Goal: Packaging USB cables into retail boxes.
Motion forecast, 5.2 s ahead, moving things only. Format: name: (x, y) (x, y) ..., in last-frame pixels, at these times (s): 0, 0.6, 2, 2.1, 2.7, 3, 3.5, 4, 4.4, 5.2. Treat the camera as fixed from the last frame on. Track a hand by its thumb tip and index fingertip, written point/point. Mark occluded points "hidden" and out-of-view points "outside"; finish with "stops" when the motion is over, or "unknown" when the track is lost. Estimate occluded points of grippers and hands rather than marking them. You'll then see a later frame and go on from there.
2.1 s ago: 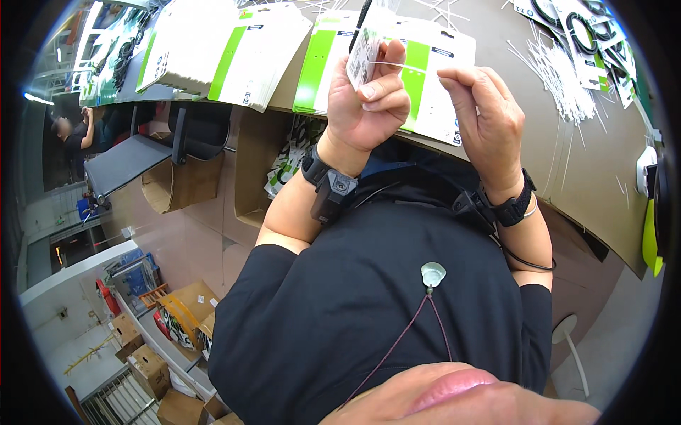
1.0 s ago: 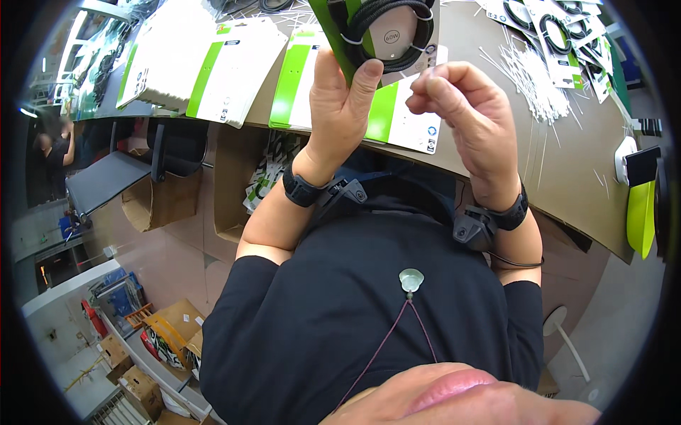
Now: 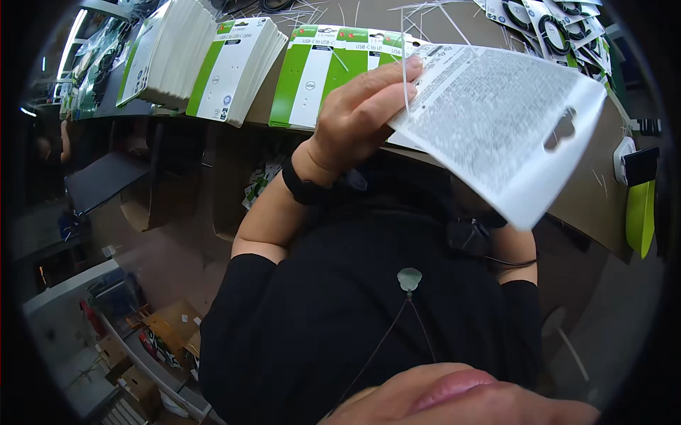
retail card with black cable attached: (495, 122) (410, 31) (354, 46) (355, 44) outside (558, 50) stops
coiled black USB cable: hidden hidden hidden hidden hidden hidden outside outside (404, 98) (417, 84)
left hand: (411, 108)/(411, 87) (377, 58)/(387, 31) (359, 60)/(401, 75) (361, 55)/(397, 63) (406, 147)/(409, 102) (417, 145)/(417, 102) (419, 135)/(417, 103) (416, 125)/(414, 100) (364, 62)/(395, 67) (366, 57)/(396, 80)
right hand: (458, 107)/(453, 93) (436, 87)/(429, 66) (459, 80)/(459, 58) (458, 82)/(458, 61) (565, 28)/(559, 9) unknown

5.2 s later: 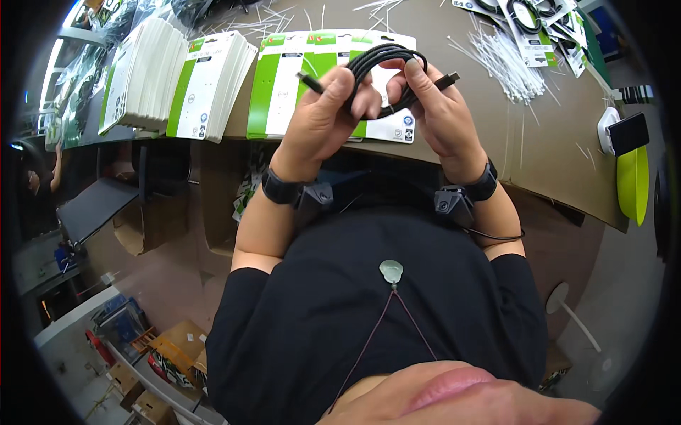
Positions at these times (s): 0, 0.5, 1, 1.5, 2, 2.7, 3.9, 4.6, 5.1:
coiled black USB cable: (384, 80) (379, 109) (376, 105) (393, 94) (384, 83) (391, 82) (305, 47) (331, 44) (335, 44)
green and white backing card: (383, 87) (383, 87) (383, 87) (383, 87) (383, 87) (393, 87) (357, 46) (386, 46) (383, 43)
white zip tie: hidden hidden hidden hidden hidden hidden hidden (440, 39) (420, 37)
left hand: (330, 60)/(362, 79) (341, 60)/(354, 107) (341, 66)/(370, 89) (390, 73)/(394, 63) (372, 65)/(374, 57) (376, 65)/(368, 39) (320, 61)/(334, 46) (346, 52)/(358, 37) (354, 54)/(364, 43)
right hand: (421, 58)/(383, 62) (419, 73)/(373, 88) (424, 69)/(378, 63) (422, 63)/(400, 64) (442, 72)/(424, 71) (400, 60)/(404, 49) (455, 31)/(456, 30) (480, 37)/(473, 22) (473, 49)/(470, 40)

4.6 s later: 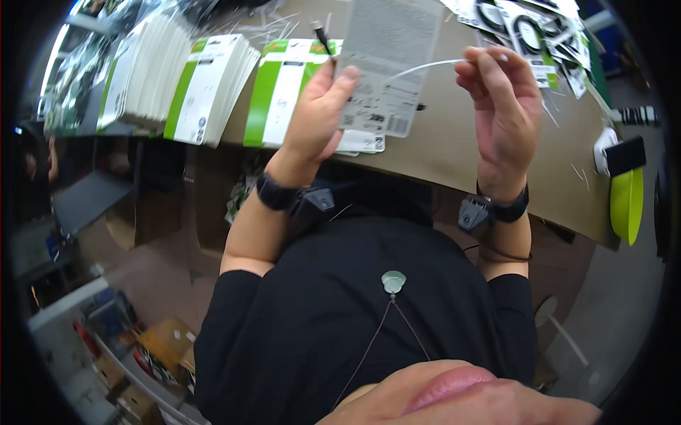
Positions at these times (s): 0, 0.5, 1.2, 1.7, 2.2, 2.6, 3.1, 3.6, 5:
coiled black USB cable: (333, 58) (337, 60) (322, 53) (372, 57) (395, 89) (384, 104) (380, 122) (378, 112) (385, 116)
green and white backing card: (387, 64) (383, 63) (379, 45) (426, 54) (393, 97) (388, 128) (398, 143) (400, 141) (392, 133)
white zip tie: (443, 62) (423, 59) (407, 58) (403, 77) (402, 96) (400, 114) (398, 119) (397, 119) (402, 156)
left hand: (348, 68)/(360, 53) (355, 72)/(366, 60) (346, 68)/(356, 64) (381, 90)/(388, 73) (367, 112)/(383, 88) (367, 129)/(388, 111) (370, 146)/(390, 136) (373, 144)/(395, 133) (360, 138)/(380, 123)
right hand: (484, 62)/(478, 46) (475, 74)/(473, 64) (443, 71)/(444, 65) (416, 80)/(412, 75) (421, 96)/(438, 78) (411, 105)/(419, 101) (419, 109)/(409, 104) (408, 118)/(407, 109) (411, 163)/(407, 158)

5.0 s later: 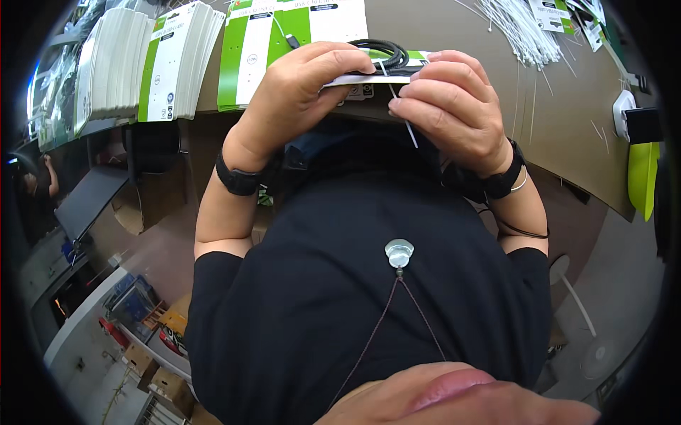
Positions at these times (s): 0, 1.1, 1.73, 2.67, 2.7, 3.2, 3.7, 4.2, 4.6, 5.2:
white zip tie: (398, 103) (408, 61) (405, 70) (401, 69) (401, 69) (400, 68) (423, 60) hidden hidden hidden
left hand: (348, 84)/(368, 64) (391, 68)/(394, 58) (383, 65)/(388, 59) (386, 65)/(388, 58) (386, 65)/(388, 59) (386, 67)/(384, 59) (383, 71)/(396, 57) (380, 79)/(398, 65) (383, 71)/(400, 50) (382, 75)/(400, 52)
right hand: (410, 111)/(405, 105) (425, 58)/(419, 52) (418, 80)/(416, 68) (412, 74)/(412, 60) (411, 73)/(412, 59) (407, 73)/(409, 59) (432, 58)/(429, 51) (449, 42)/(449, 31) outside unknown

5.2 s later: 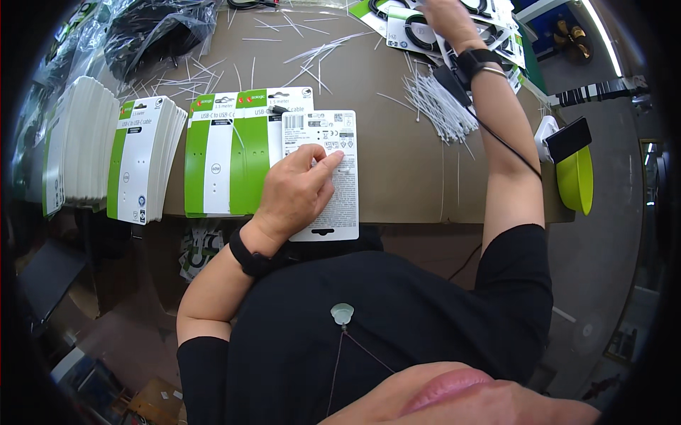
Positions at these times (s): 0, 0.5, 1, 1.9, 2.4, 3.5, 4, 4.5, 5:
coiled black USB cable: hidden hidden hidden (334, 166) (341, 168) (341, 185) (335, 186) (336, 187) (320, 194)
green and white backing card: (321, 175) (328, 169) (334, 171) (342, 173) (351, 174) (339, 184) (336, 186) (335, 190) (331, 190)
white zip tie: hidden (350, 155) (372, 151) (350, 186) (341, 191) (336, 205) (337, 207) (346, 210) (331, 213)
left hand: (325, 176)/(339, 154) (306, 163)/(319, 142) (311, 162)/(338, 145) (311, 161)/(296, 150) (319, 158)/(327, 136) (317, 174)/(328, 160) (311, 165)/(322, 140) (330, 174)/(317, 161) (309, 186)/(301, 175)
right hand: (419, 4)/outside (369, 152)/(364, 139) (380, 151)/(381, 133) (401, 152)/(408, 126) (371, 137)/(363, 117) (352, 170)/(353, 152) (346, 170)/(346, 157) (349, 171)/(350, 156) (411, 123)/(415, 112)

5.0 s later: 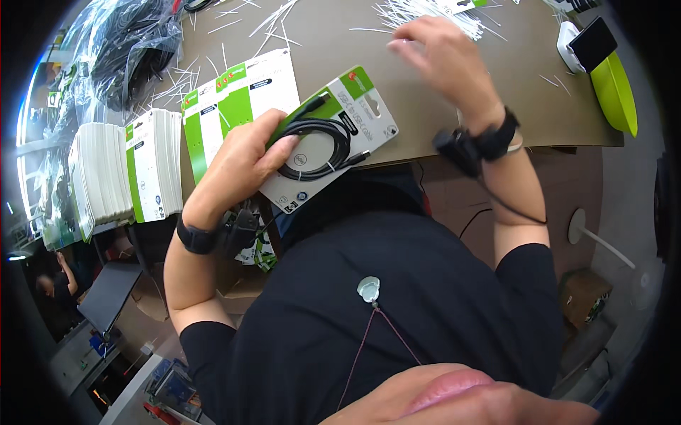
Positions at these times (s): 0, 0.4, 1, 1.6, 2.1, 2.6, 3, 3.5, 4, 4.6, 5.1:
coiled black USB cable: (314, 149) (307, 150) (284, 168) (241, 149) (194, 142) (218, 130) (240, 121) (269, 110) (293, 101) (306, 96) (310, 94)
green and white backing card: (325, 141) (318, 134) (295, 145) (252, 125) (212, 139) (192, 157) (201, 151) (280, 98) (298, 76) (315, 78) (318, 78)
white zip tie: (331, 166) (332, 164) (310, 181) (259, 162) (234, 141) (225, 159) (235, 156) (304, 107) hidden hidden hidden
white zip tie: hidden hidden hidden (423, 2) (373, 12) (263, 121) (266, 114) (262, 112) (289, 100) (311, 87) (314, 93)
left hand: (297, 143)/(291, 135) (279, 145)/(282, 131) (256, 169)/(262, 150) (221, 148)/(235, 128) (199, 150)/(234, 116) (199, 143)/(229, 115) (191, 144)/(234, 109) (235, 120)/(253, 90) (283, 107)/(279, 82) (290, 102)/(294, 83) (294, 99)/(292, 72)
right hand: (392, 48)/(394, 36) (384, 26)/(388, 21) (427, 25)/(435, 19) (429, 4)/(429, 3) (392, 12)/(382, 14) (300, 113)/(303, 111) (304, 107)/(308, 106) (333, 58)/(327, 53) (321, 105)/(309, 96) (333, 100)/(329, 104) (330, 105)/(331, 108)

